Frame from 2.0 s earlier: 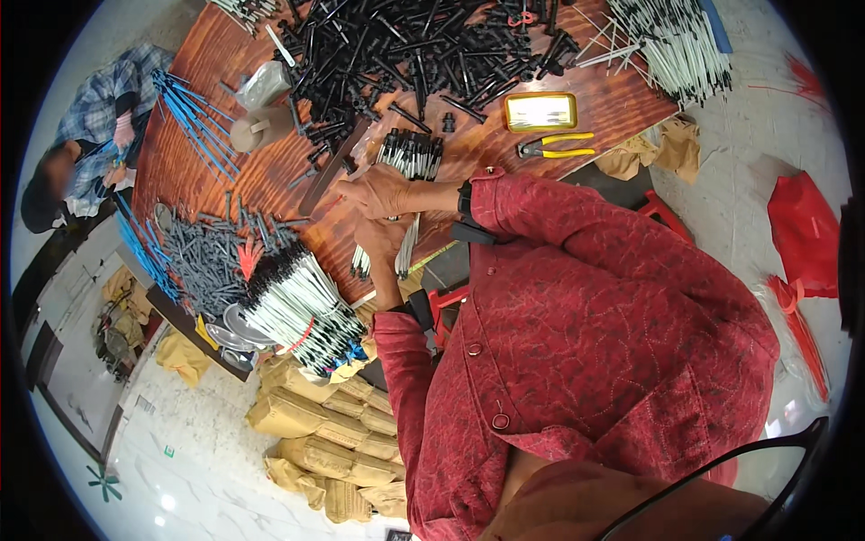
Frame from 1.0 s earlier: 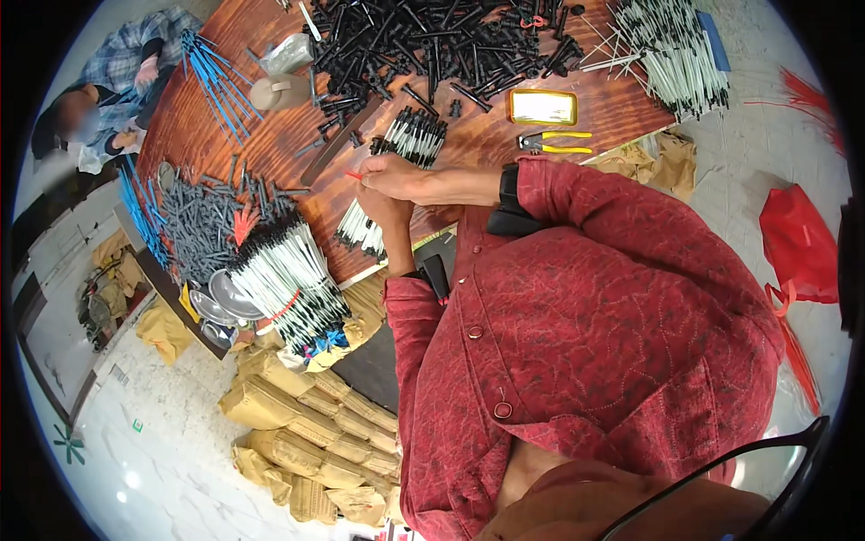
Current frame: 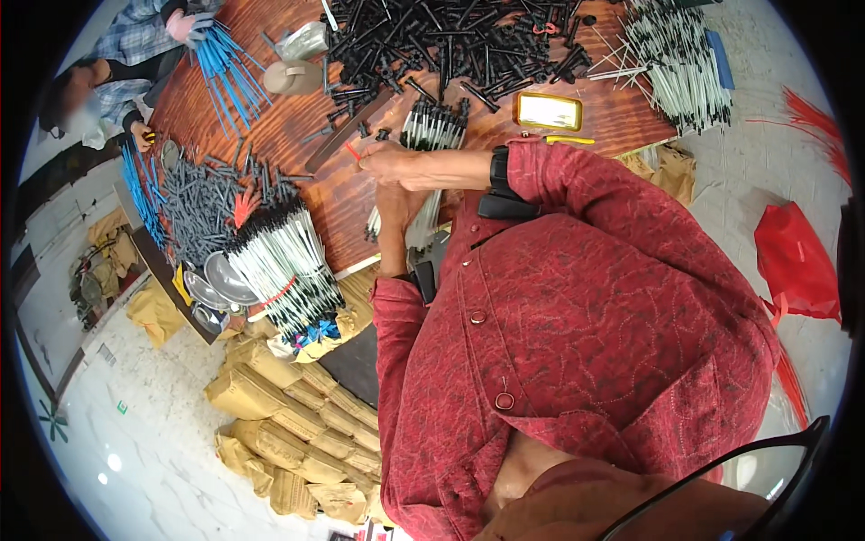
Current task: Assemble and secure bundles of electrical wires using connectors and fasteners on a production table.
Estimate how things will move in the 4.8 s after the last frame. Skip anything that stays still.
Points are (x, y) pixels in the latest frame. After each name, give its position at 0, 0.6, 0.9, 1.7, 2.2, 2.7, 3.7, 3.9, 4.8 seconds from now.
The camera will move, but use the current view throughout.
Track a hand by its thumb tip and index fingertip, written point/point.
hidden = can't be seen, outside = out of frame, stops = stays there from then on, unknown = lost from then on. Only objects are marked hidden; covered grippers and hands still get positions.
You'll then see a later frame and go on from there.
bundle of white rods with black tips: (418, 173) (434, 180) (433, 183) (420, 177) (415, 179) (419, 177) (413, 177) (411, 181) (403, 187)
red tie string: (354, 153) (428, 176) (431, 175) (418, 174) hidden hidden hidden hidden hidden
left hand: (438, 183)/(412, 155) (452, 178)/(416, 157) (455, 176)/(423, 152) (458, 189)/(403, 163) (424, 189)/(393, 172) (419, 187)/(405, 168) (418, 193)/(401, 183) (404, 183)/(398, 172) (410, 180)/(394, 175)
right hand: (359, 164)/(358, 172) (421, 157)/(416, 151) (435, 160)/(435, 154) (375, 151)/(386, 160) (377, 185)/(384, 190) (358, 174)/(366, 176) (353, 172)/(363, 177) (362, 185)/(373, 186) (371, 173)/(377, 177)

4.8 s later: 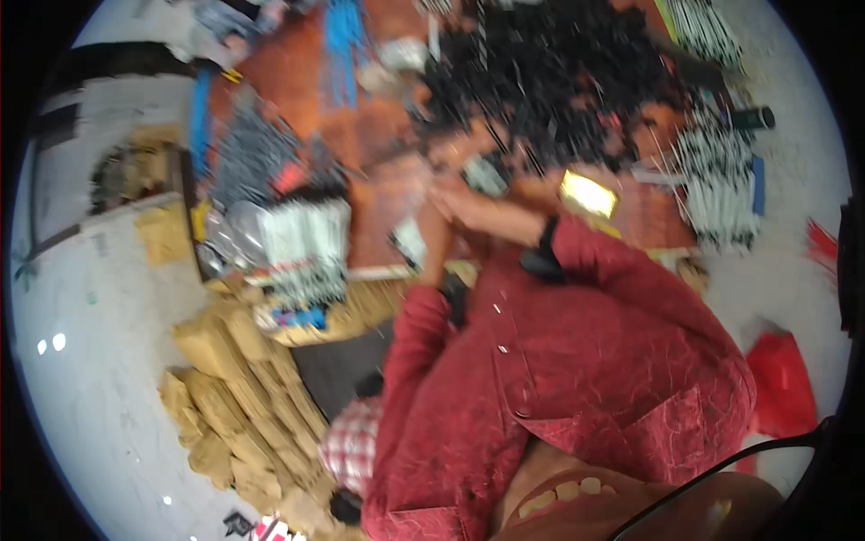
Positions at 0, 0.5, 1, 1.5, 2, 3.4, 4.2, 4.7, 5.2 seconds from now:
bundle of white rods with black tips: (447, 210) (455, 201) (458, 198) (460, 196) (465, 196) stops
red tie string: hidden (456, 197) (449, 182) (457, 184) (465, 194) (475, 188) stops
left hand: (456, 206)/(444, 196) (479, 213)/(448, 186) (482, 205)/(454, 179) (486, 207)/(457, 184) (490, 204)/(461, 178) (494, 201)/(465, 174) (493, 201)/(465, 178) (489, 197)/(463, 180) (490, 192)/(462, 178)
right hand: (430, 183)/(434, 188) (436, 145)/(435, 157) (443, 147)/(438, 137) (466, 178)/(470, 174) (449, 183)/(451, 175) (468, 161)/(471, 152) (477, 181)/(488, 177) (479, 189)/(487, 182) (483, 185)/(489, 176)

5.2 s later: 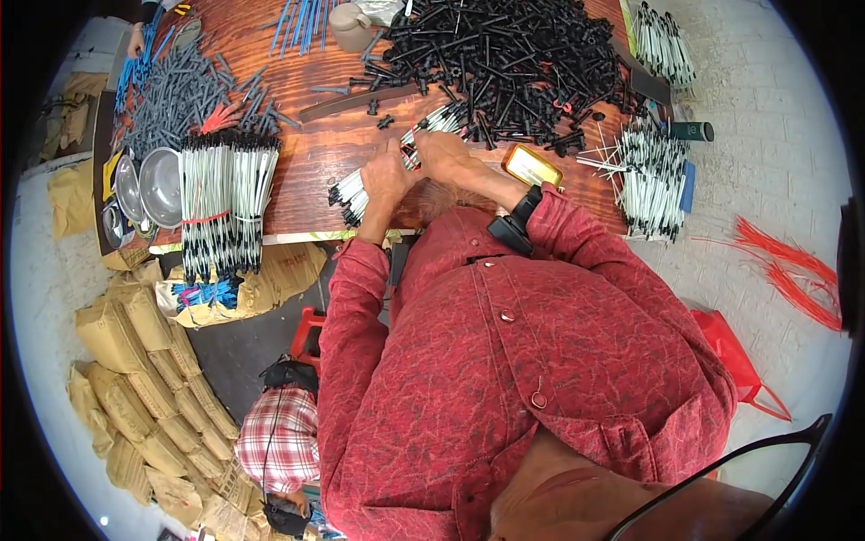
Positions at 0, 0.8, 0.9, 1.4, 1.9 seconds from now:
left hand: (426, 164)/(397, 147) (432, 174)/(399, 148) (433, 174)/(399, 149) (419, 174)/(393, 151) (394, 151)/(396, 153)
right hand: (421, 156)/(427, 146) (412, 156)/(407, 164) (411, 154)/(401, 160) (408, 155)/(395, 159) (406, 160)/(395, 167)

